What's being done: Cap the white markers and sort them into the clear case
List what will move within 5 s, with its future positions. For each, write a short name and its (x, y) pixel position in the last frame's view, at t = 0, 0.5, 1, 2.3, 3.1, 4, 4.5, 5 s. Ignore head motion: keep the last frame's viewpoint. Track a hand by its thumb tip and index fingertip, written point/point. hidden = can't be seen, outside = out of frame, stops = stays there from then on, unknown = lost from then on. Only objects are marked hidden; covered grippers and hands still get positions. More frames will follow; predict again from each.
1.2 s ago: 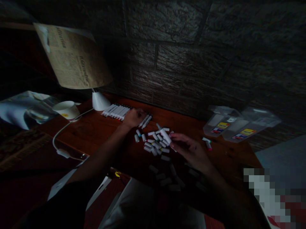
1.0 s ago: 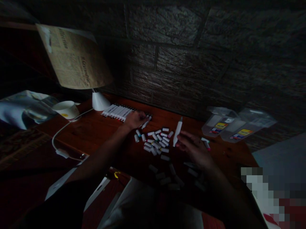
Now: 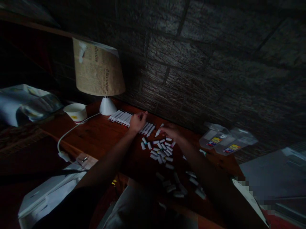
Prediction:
white marker: (159, 130) (153, 132) stops
white marker: (202, 177) (202, 177) (202, 177) hidden (192, 172) (184, 147) (157, 130) (156, 133)
pile of white marker caps: (162, 151) (158, 154) (166, 155) (167, 169) (168, 164) stops
left hand: (147, 112)/(147, 118) (142, 109)/(144, 115) (143, 110)/(145, 115) (146, 112)/(147, 117) (149, 114)/(150, 118) (177, 144)/(185, 140) (162, 128)/(162, 121) (159, 132)/(158, 130)
right hand: (160, 128)/(160, 130) (145, 139)/(144, 137) (146, 150)/(145, 153) (156, 146)/(156, 139) (202, 177)/(194, 173) (186, 141)/(184, 141) (189, 140)/(186, 141) (188, 140)/(186, 142)

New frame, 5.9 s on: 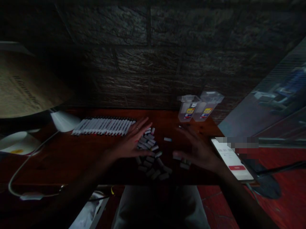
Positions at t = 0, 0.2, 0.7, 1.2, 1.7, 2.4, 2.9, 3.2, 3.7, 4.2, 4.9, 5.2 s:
pile of white marker caps: (151, 156) (151, 156) (152, 151) (156, 146) (167, 145) (162, 142) (169, 143) (170, 143) (164, 145) (161, 147) (168, 150) (168, 150)
left hand: (150, 154)/(152, 125) (160, 191)/(163, 147) (155, 167)/(151, 135) (161, 163)/(156, 132) (167, 162)/(164, 132) (173, 166)/(162, 135) (174, 161)/(163, 134) (174, 159)/(162, 133) (171, 158)/(155, 132) (170, 158)/(153, 132) (154, 130)/(150, 123) (147, 126)/(151, 125)
right hand: (175, 151)/(175, 128) (185, 178)/(188, 145) (175, 161)/(177, 134) (170, 147)/(170, 129) (181, 168)/(180, 136) (168, 141)/(168, 125) (157, 126)/(154, 129) (164, 123)/(165, 128) (150, 127)/(151, 128) (155, 129)/(154, 131) (183, 127)/(180, 128) (192, 124)/(187, 128)

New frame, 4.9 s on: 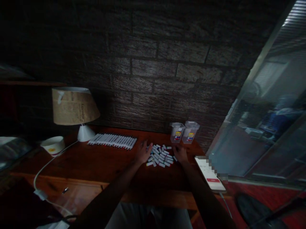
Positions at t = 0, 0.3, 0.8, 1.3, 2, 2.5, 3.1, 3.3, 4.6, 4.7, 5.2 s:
white marker: (133, 144) (133, 144) hidden hidden hidden hidden hidden hidden (153, 143) stops
white marker cap with green end: hidden hidden hidden hidden hidden hidden hidden hidden (171, 142) (170, 143) (166, 135)
left hand: (151, 144)/(148, 140) (146, 141)/(149, 141) (139, 138)/(145, 141) (143, 136)/(146, 142) (142, 136)/(146, 144) (144, 138)/(146, 144) (140, 139)/(140, 138) (138, 142)/(136, 140) (154, 144)/(154, 144) (153, 143)/(154, 143) (153, 142)/(152, 142)
right hand: (173, 145)/(171, 147) (179, 143)/(176, 146) (175, 147)/(175, 152) (175, 147)/(174, 151) (176, 146)/(178, 154) (153, 176)/(157, 167) (175, 145)/(174, 144) (174, 143)/(172, 142) (172, 141)/(171, 141) (170, 141)/(170, 140) (167, 134)/(168, 135)

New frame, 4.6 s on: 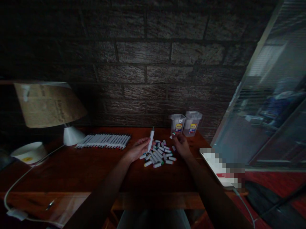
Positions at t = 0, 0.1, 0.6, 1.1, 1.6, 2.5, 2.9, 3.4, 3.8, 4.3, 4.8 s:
white marker: (151, 140) (151, 139) (149, 139) (147, 139) (150, 143) (156, 144) (154, 141) (154, 143) (151, 139) (150, 139) (142, 135)
white marker cap with green end: (172, 136) (171, 137) (165, 129) (168, 135) (163, 136) (162, 137) (164, 134) (164, 136) (174, 132) (171, 133) hidden
left hand: (151, 141)/(152, 141) (151, 140)/(152, 139) (151, 139)/(150, 138) (149, 141)/(151, 138) (152, 146)/(152, 142) (157, 150)/(156, 149) (155, 145)/(154, 142) (155, 146)/(155, 143) (152, 142)/(152, 140) (151, 141)/(151, 139) (141, 131)/(142, 135)
right hand: (173, 135)/(172, 135) (171, 136)/(171, 134) (167, 128)/(167, 129) (170, 131)/(169, 132) (163, 136)/(162, 132) (162, 138)/(161, 133) (162, 138)/(160, 135) (161, 138)/(162, 139) (169, 133)/(170, 132) (172, 132)/(173, 132) (169, 142)/(168, 143)

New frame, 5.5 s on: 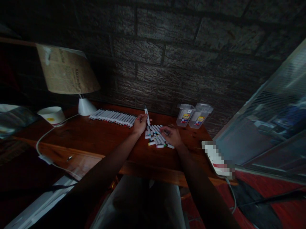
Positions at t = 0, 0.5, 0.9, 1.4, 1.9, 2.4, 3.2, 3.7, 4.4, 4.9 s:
white marker: (147, 117) (147, 117) (147, 117) (149, 117) (155, 120) (157, 123) (159, 123) (163, 126) (179, 114) (178, 117)
white marker cap: hidden hidden hidden (156, 138) (168, 123) (171, 119) (168, 122) (169, 129) hidden hidden
left hand: (148, 113)/(147, 117) (148, 114)/(147, 116) (149, 114)/(148, 116) (150, 115)/(149, 117) (155, 121)/(155, 119) (158, 125)/(158, 122) (158, 125)/(159, 123) (160, 128)/(161, 125) (155, 130)/(149, 134) (158, 140)/(155, 139)
right hand: (162, 131)/(160, 130) (153, 140)/(150, 139) (153, 139)/(151, 137) (154, 140)/(152, 138) (167, 123)/(167, 121) (173, 121)/(175, 119) (168, 123)/(169, 121) (162, 128)/(162, 125) (182, 119)/(181, 120) (180, 120)/(181, 121)

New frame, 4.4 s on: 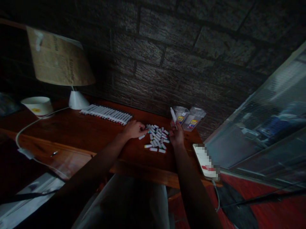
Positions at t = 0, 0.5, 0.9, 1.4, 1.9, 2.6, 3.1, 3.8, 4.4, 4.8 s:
white marker: (174, 116) (172, 119) (174, 118) (176, 121) (167, 119) (156, 127) (153, 127) (155, 123) stops
white marker cap: hidden hidden hidden (150, 137) (148, 121) (148, 121) (149, 123) (149, 119) (149, 122) (147, 118)
left hand: (149, 130)/(143, 133) (151, 140)/(148, 138) (152, 144)/(150, 142) (152, 146)/(150, 143) (151, 123)/(151, 121) (148, 120)/(149, 118) (149, 119)/(153, 118) (147, 116)/(155, 119) (148, 117)/(153, 122) (145, 114)/(153, 118)
right hand: (176, 121)/(175, 122) (174, 122)/(175, 123) (176, 120)/(174, 122) (178, 120)/(173, 122) (168, 122)/(166, 123) (157, 129)/(156, 126) (154, 131)/(153, 124) (157, 127)/(156, 124) (155, 129)/(155, 126) (157, 128)/(160, 122)

